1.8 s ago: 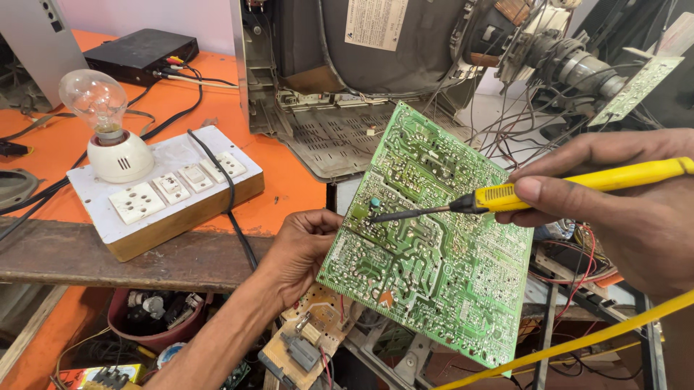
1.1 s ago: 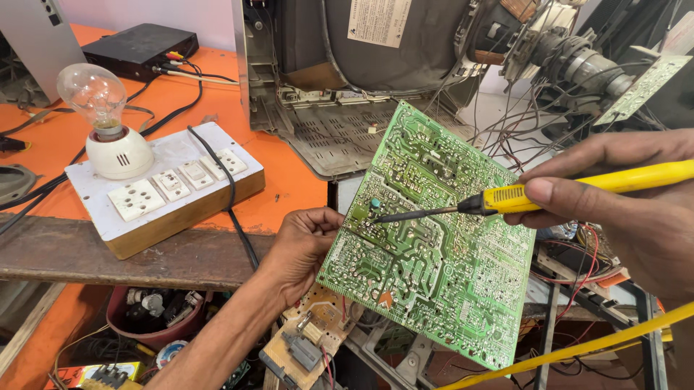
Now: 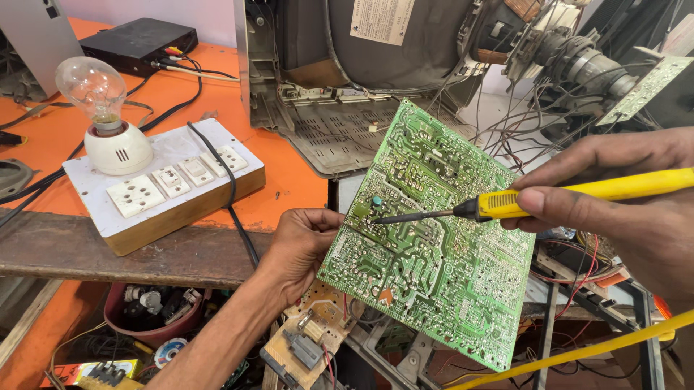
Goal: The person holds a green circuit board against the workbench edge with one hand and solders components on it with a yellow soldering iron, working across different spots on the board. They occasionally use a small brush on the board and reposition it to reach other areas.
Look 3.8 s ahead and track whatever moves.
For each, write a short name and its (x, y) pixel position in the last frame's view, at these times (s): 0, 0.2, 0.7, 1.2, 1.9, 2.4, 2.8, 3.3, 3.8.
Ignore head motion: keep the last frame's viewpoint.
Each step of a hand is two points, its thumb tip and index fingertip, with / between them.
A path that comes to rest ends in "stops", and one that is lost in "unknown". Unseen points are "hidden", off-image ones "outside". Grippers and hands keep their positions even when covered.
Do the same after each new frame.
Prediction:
yellow soldering iron: (506, 204) (508, 204) (508, 199) (501, 197) (490, 198) (439, 201) (441, 192) (458, 182) (444, 192)
green and black toothbrush: hidden hidden hidden hidden hidden outside outside outside (143, 369)
left hand: (350, 234)/(353, 226) (352, 235)/(353, 228) (349, 239)/(351, 229) (351, 237)/(353, 230) (350, 238)/(352, 229) (336, 251)/(347, 235) (230, 290)/(234, 272) outside/(182, 389) outside/(110, 377)
right hand: (528, 195)/(529, 187) (531, 191)/(524, 188) (536, 183)/(528, 180) (524, 183)/(518, 178) (509, 186)/(506, 179) (453, 195)/(451, 187) (463, 189)/(464, 179) (476, 173)/(473, 173) (462, 176)/(457, 175)

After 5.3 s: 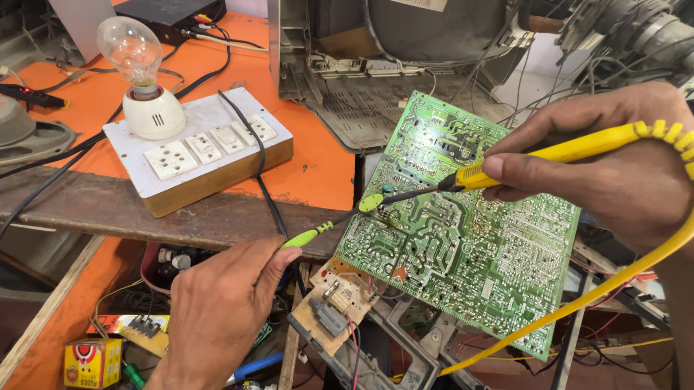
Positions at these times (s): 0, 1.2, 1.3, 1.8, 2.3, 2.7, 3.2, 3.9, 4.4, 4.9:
yellow soldering iron: (477, 175) (519, 171) (524, 173) (497, 177) (481, 178) (475, 179) (474, 179) (494, 175) (518, 177) (498, 180)
green and black toothbrush: (304, 238) (312, 227) (318, 229) (257, 244) (259, 248) (266, 246) (285, 237) (311, 233) (302, 225) (276, 237)
left hand: (290, 253)/(277, 243) (286, 245)/(275, 233) (300, 241)/(289, 234) (228, 264)/(216, 246) (234, 270)/(227, 250) (240, 268)/(233, 250) (262, 258)/(254, 248) (285, 252)/(273, 248) (268, 246)/(259, 231) (243, 259)/(234, 245)
right hand: (494, 164)/(493, 157) (545, 153)/(541, 151) (550, 155)/(546, 153) (519, 161)/(519, 154) (499, 166)/(500, 156) (490, 164)/(491, 156) (488, 166)/(488, 158) (516, 161)/(515, 156) (542, 160)/(539, 159) (516, 165)/(515, 159)

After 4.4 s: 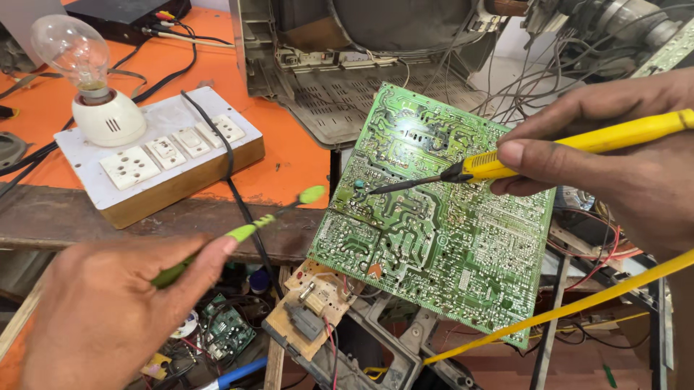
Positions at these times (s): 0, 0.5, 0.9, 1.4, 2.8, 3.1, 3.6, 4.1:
yellow soldering iron: (489, 165) (469, 168) (468, 171) (461, 172) (442, 209) (416, 210) (456, 210) (522, 200)
green and black toothbrush: (243, 232) (237, 243) (237, 249) (252, 239) (299, 222) (302, 222) (304, 235) (300, 241)
left hand: (237, 251)/(228, 236) (214, 266)/(204, 251) (218, 271)/(211, 252) (238, 258)/(243, 255) (289, 236)/(296, 244) (292, 236)/(296, 246) (297, 248)/(286, 243) (289, 256)/(284, 250)
right hand: (511, 146)/(508, 144) (486, 152)/(485, 146) (483, 153)/(483, 146) (476, 159)/(476, 157) (462, 208)/(466, 197) (429, 201)/(439, 198) (474, 208)/(478, 202) (557, 188)/(553, 188)

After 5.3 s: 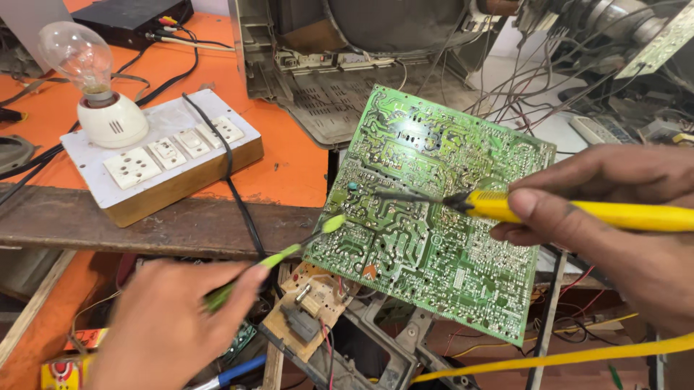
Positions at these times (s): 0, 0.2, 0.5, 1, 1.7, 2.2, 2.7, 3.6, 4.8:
yellow soldering iron: (498, 206) (475, 208) (458, 206) (440, 198) (449, 198) (488, 178) (493, 177) (509, 198) (490, 197)
green and black toothbrush: (272, 260) (248, 254) (251, 260) (257, 260) (304, 254) (289, 254) (252, 260) (267, 226) (300, 229)
left hand: (258, 270)/(252, 261) (227, 280)/(223, 265) (236, 281)/(231, 265) (241, 280)/(236, 266) (297, 264)/(294, 262) (281, 270)/(267, 266) (231, 274)/(234, 264) (278, 257)/(274, 254) (311, 267)/(312, 243)
right hand: (528, 197)/(527, 192) (497, 198)/(493, 197) (481, 196)/(480, 191) (459, 195)/(457, 183) (472, 190)/(469, 181) (514, 168)/(509, 163) (519, 165)/(517, 160) (537, 168)/(521, 174) (516, 167)/(503, 175)

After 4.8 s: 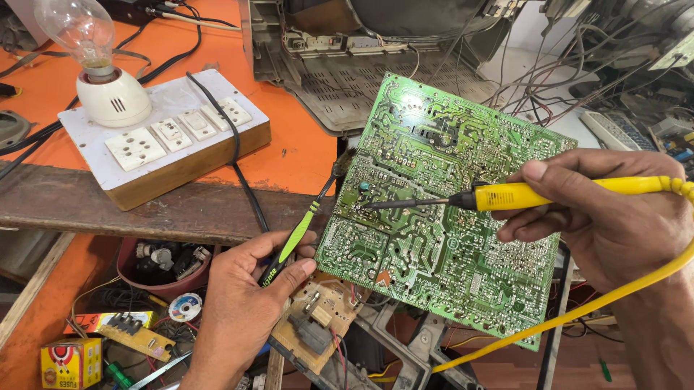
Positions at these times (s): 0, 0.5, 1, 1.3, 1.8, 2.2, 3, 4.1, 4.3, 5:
right hand: (537, 166)/(521, 173) (537, 166)/(522, 174) (536, 162)/(520, 169) (534, 160)/(518, 170) (537, 171)/(514, 179) (539, 170)/(518, 177) (537, 170)/(516, 179) (526, 172)/(507, 183) stops

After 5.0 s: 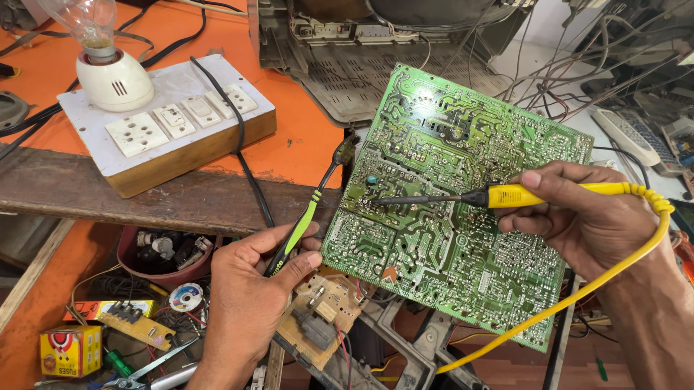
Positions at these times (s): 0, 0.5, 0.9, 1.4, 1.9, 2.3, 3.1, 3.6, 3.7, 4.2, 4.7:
yellow soldering iron: (513, 195) (512, 197) (510, 196) (510, 199) (519, 200) (512, 202) (470, 208) (459, 210) (459, 210) (466, 211) (480, 213)
green and black toothbrush: (305, 219) (304, 219) (304, 219) (303, 220) (303, 219) (304, 218) (305, 221) (301, 230) (309, 232) (326, 249) (284, 261)
left hand: (317, 258)/(315, 227) (317, 259)/(315, 227) (316, 258)/(314, 227) (316, 259)/(314, 228) (316, 258)/(314, 229) (317, 256)/(315, 227) (315, 257)/(314, 232) (301, 257)/(292, 218) (306, 260)/(298, 220) (291, 311)/(320, 246) (248, 332)/(280, 264)
right hand: (535, 175)/(519, 185) (534, 175)/(517, 187) (530, 175)/(516, 186) (532, 181)/(518, 186) (543, 177)/(534, 180) (533, 175)/(526, 178) (495, 205)/(495, 190) (472, 206)/(475, 191) (475, 208)/(478, 194) (481, 205)/(483, 189) (495, 206)/(498, 194)

